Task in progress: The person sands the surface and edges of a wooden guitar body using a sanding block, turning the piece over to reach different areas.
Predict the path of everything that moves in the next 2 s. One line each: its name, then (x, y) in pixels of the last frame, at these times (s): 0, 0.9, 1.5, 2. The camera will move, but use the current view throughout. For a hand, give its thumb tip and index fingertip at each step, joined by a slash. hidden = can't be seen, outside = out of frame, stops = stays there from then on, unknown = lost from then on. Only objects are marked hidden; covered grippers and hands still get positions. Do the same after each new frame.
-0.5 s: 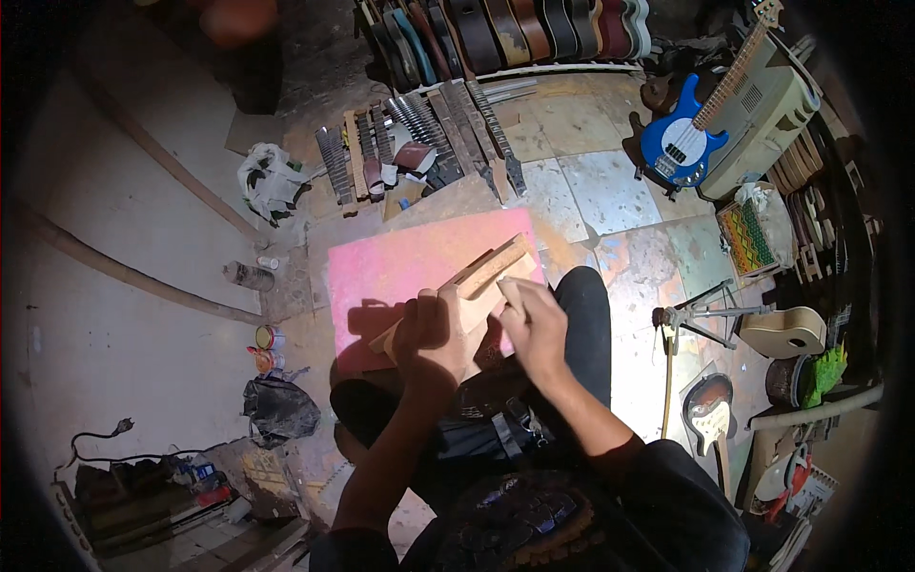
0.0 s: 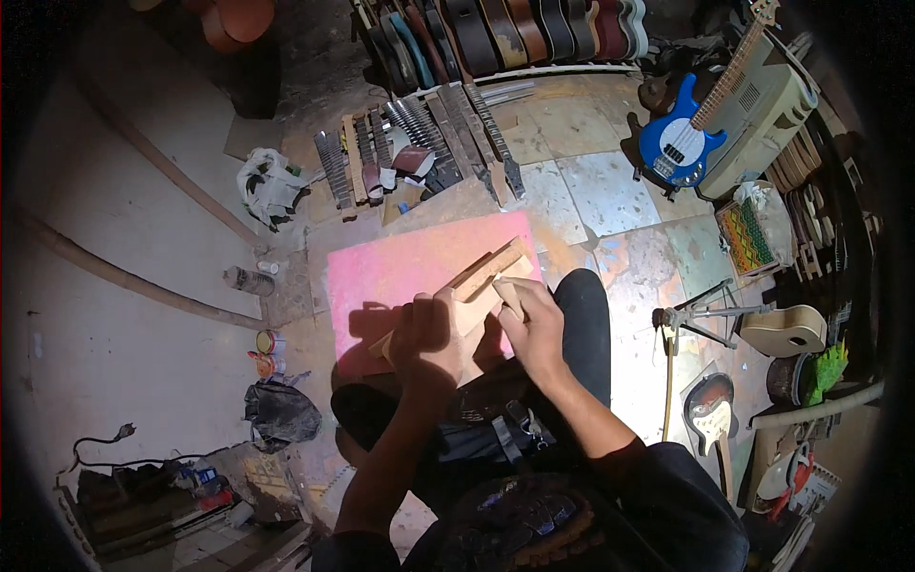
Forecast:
unfinished wooden guitar body: (467, 305) (471, 301) (455, 284) (456, 280)
small sanding block: (500, 285) (474, 317) (487, 267) (485, 254)
left hand: (468, 320)/(445, 298) (468, 316)/(443, 292) (451, 302)/(431, 258) (449, 300)/(429, 259)
right hand: (506, 307)/(501, 285) (482, 341)/(474, 316) (506, 322)/(488, 262) (513, 303)/(490, 245)

